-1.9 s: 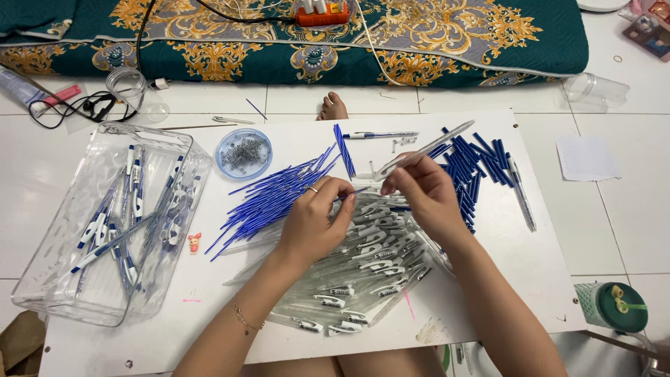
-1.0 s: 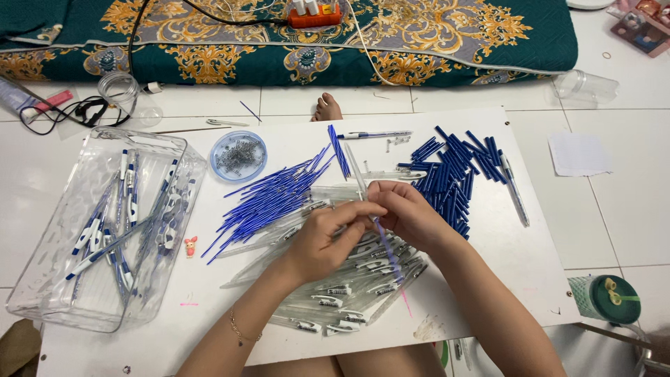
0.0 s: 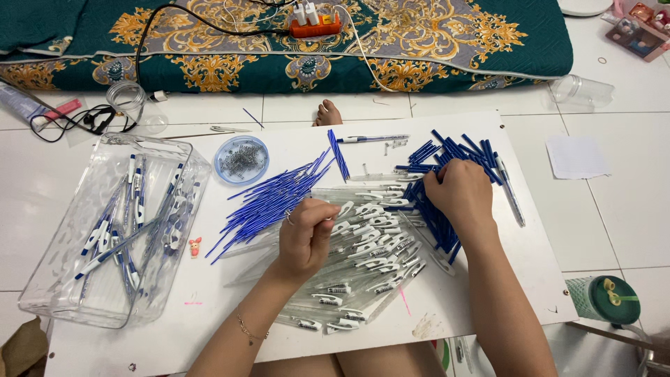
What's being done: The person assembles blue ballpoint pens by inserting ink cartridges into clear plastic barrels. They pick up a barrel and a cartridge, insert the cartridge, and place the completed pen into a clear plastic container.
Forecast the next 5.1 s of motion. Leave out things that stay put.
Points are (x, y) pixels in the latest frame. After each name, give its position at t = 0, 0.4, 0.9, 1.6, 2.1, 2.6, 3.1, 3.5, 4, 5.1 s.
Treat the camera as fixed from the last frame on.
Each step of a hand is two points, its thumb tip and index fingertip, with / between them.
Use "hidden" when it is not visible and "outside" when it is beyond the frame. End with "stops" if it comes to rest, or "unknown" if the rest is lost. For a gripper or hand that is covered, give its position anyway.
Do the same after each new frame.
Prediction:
clear pen barrel with white clip: (325, 216) (322, 204) (319, 203) (323, 205) (322, 206) (324, 207) (327, 216) (327, 220) (325, 220) (332, 203)
blue ink cartridge: hidden hidden hidden hidden hidden hidden (324, 215) hidden hidden (333, 203)
short dark blue pen tube: hidden (450, 148) (383, 188) (369, 198) (367, 196) (367, 198) (365, 205) (362, 212) (363, 212) (375, 197)
left hand: (329, 223)/(338, 209) (342, 208)/(345, 185) (342, 201)/(338, 186) (343, 205)/(340, 190) (342, 204)/(339, 188) (346, 206)/(339, 194) (348, 214)/(337, 200) (343, 216)/(334, 219) (340, 216)/(342, 206) (332, 201)/(329, 200)
right hand: (431, 177)/(441, 183) (448, 147)/(446, 149) (391, 190)/(393, 183) (376, 199)/(368, 198) (381, 192)/(372, 193) (376, 191)/(370, 189) (367, 204)/(363, 198) (362, 214)/(361, 206) (365, 213)/(361, 205) (378, 198)/(375, 191)

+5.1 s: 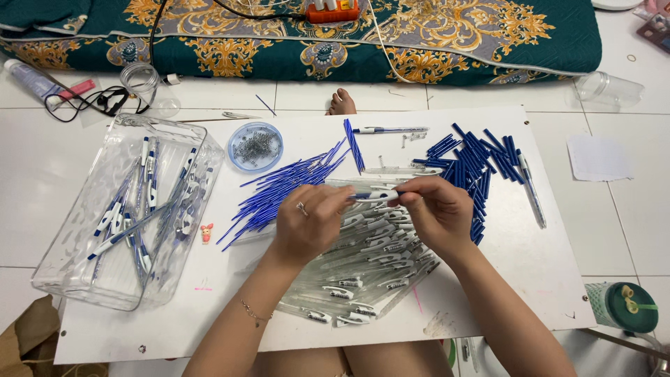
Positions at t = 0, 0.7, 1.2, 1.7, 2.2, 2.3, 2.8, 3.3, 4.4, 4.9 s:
clear pen barrel with white clip: (352, 197) (238, 196) (165, 195) stops
blue ink cartridge: hidden hidden hidden hidden hidden hidden hidden (314, 176) (333, 182) (336, 185)
small metal spring: hidden hidden hidden hidden hidden hidden hidden (342, 187) (370, 175) (367, 181)
left hand: (352, 195)/(350, 194) (143, 179)/(134, 168) (303, 183)/(310, 177) (308, 190)/(304, 182) (307, 190)/(301, 190) (306, 189)/(300, 191) (308, 192)/(301, 187) (333, 185)/(339, 166) (314, 184)/(336, 178) (317, 185)/(341, 179)
right hand: (401, 194)/(397, 187) (385, 194)/(381, 193) (392, 198)/(387, 188) (386, 159)/(391, 160) (378, 155)/(379, 154) (370, 156)/(369, 149) (356, 162)/(360, 162) (345, 188)/(344, 188) (382, 176)/(372, 176) (377, 179)/(368, 181)

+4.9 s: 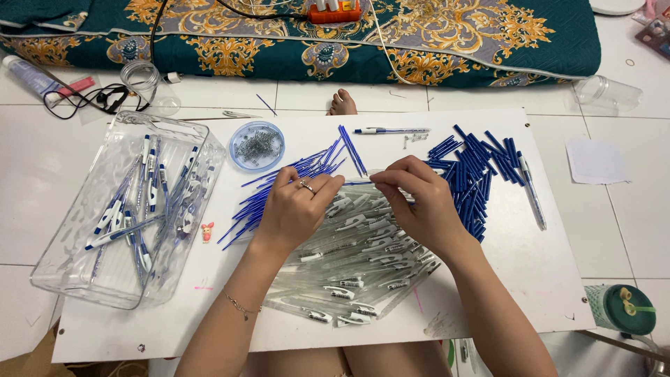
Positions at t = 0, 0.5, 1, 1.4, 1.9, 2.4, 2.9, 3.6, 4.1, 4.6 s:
blue ink cartridge: (339, 184) (344, 184) (343, 186) (344, 186) (342, 186) (355, 193) (361, 198) (391, 235) (366, 213) (374, 213)
clear pen barrel with white clip: hidden hidden (402, 174) (402, 174) (410, 174) (456, 177) (415, 195) (398, 231) (364, 214) (371, 214)
left hand: (320, 184)/(344, 179) (332, 188)/(348, 184) (341, 188)/(341, 187) (341, 189)/(343, 187) (341, 191)/(341, 187) (355, 199)/(360, 197) (359, 202)/(364, 200) (406, 265)/(398, 219) (370, 222)/(377, 204) (374, 216)/(376, 205)
right hand: (381, 179)/(373, 180) (406, 162)/(400, 141) (452, 178)/(441, 163) (436, 183)/(433, 173) (440, 184)/(440, 177) (468, 177)/(440, 165) (394, 193)/(396, 187) (406, 231)/(406, 208) (451, 176)/(453, 175) (441, 201)/(443, 197)

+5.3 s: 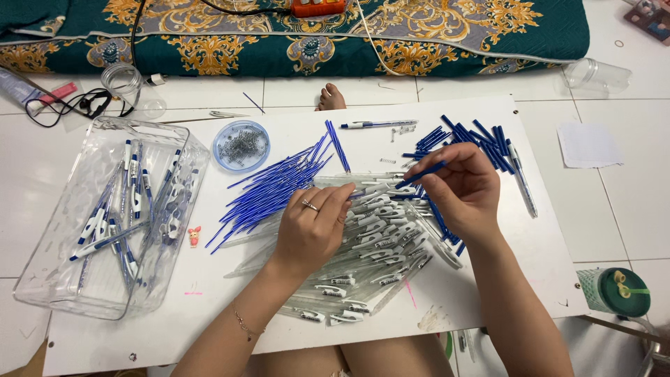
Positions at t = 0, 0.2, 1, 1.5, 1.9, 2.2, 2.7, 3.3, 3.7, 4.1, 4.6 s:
blue ink cartridge: (353, 197) (353, 198) (348, 191) (349, 195) (312, 173) hidden hidden hidden hidden hidden hidden
clear pen barrel with white clip: (349, 198) (349, 199) (343, 192) (345, 196) (310, 175) (266, 184) (178, 202) stops
short dark blue pen tube: (421, 175) (412, 178) (401, 177) (389, 186) hidden hidden hidden hidden hidden hidden hidden
small metal spring: (387, 160) (387, 160) (387, 160) (387, 160) (387, 160) (387, 160) (387, 160) (389, 160) (389, 160) (390, 158) (354, 179)
left hand: (348, 200)/(354, 186) (350, 201)/(356, 188) (339, 194)/(347, 182) (342, 195)/(346, 186) (302, 179)/(304, 178) (145, 178)/(135, 172) (262, 176)/(271, 173) (288, 193)/(291, 179) (289, 177)/(292, 175) (314, 178)/(314, 180) (327, 185)/(332, 187)
right hand: (424, 178)/(435, 162) (411, 181)/(423, 163) (408, 171)/(401, 168) (392, 184)/(386, 184) (394, 180)/(393, 167) (390, 172)/(386, 161) (391, 172)/(385, 168) (393, 160)/(392, 157) (393, 163)/(394, 161) (393, 161)/(395, 159) (363, 175)/(359, 177)

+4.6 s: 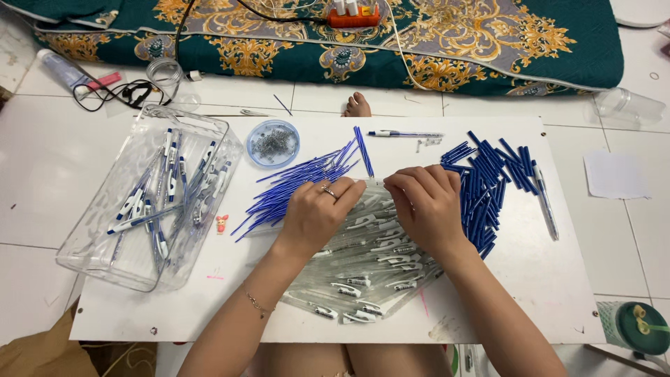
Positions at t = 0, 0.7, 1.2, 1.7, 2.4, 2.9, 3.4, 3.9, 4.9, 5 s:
blue ink cartridge: (340, 187) (342, 188) (342, 188) (340, 184) (339, 186) (349, 194) (354, 198) (367, 208) (426, 202) (403, 218)
small metal spring: (381, 182) (374, 186) (376, 185) (364, 180) (359, 182) (370, 194) hidden hidden hidden hidden
clear pen barrel with white clip: hidden hidden hidden hidden (388, 214) (423, 195) (407, 204) (402, 211) (403, 234) (401, 229)
left hand: (355, 186)/(359, 188) (360, 187)/(360, 188) (364, 187)/(363, 189) (355, 186)/(352, 187) (353, 187)/(352, 181) (360, 199)/(359, 190) (360, 201)/(358, 196) (372, 208)/(365, 205) (408, 259)/(405, 238) (404, 248)/(408, 234)
right hand: (390, 180)/(386, 181) (383, 185)/(379, 186) (387, 183)/(383, 186) (373, 208)/(370, 185) (371, 218)/(372, 214) (402, 193)/(420, 172) (387, 201)/(392, 192) (379, 209)/(380, 197) (414, 225)/(403, 208) (413, 217)/(400, 190)

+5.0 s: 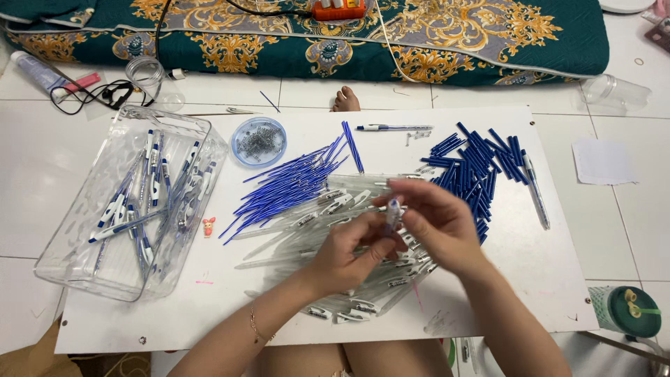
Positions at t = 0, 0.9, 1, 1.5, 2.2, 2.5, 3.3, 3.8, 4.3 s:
blue ink cartridge: (393, 215) (364, 214) (360, 211) (364, 213) (366, 214) (365, 210) (356, 211) (354, 199) (350, 211)
clear pen barrel with white clip: (390, 226) (358, 216) (355, 213) (358, 215) (360, 216) (357, 212) (355, 212) (353, 199) (349, 211)
short dark blue pen tube: hidden (452, 198) (457, 186) (432, 198) (418, 201) (412, 199) (402, 196) hidden hidden
left hand: (395, 245)/(399, 230) (365, 218)/(369, 217) (362, 213)/(369, 212) (363, 214)/(370, 212) (367, 214)/(375, 210) (364, 208)/(374, 207) (370, 213)/(364, 207) (365, 199)/(355, 193) (359, 213)/(347, 208)
right hand: (403, 213)/(388, 186) (449, 200)/(457, 202) (440, 178)/(443, 178) (446, 194)/(439, 189) (422, 195)/(412, 200) (418, 194)/(408, 198) (411, 193)/(394, 192) (402, 187)/(384, 176) (391, 203)/(375, 191)

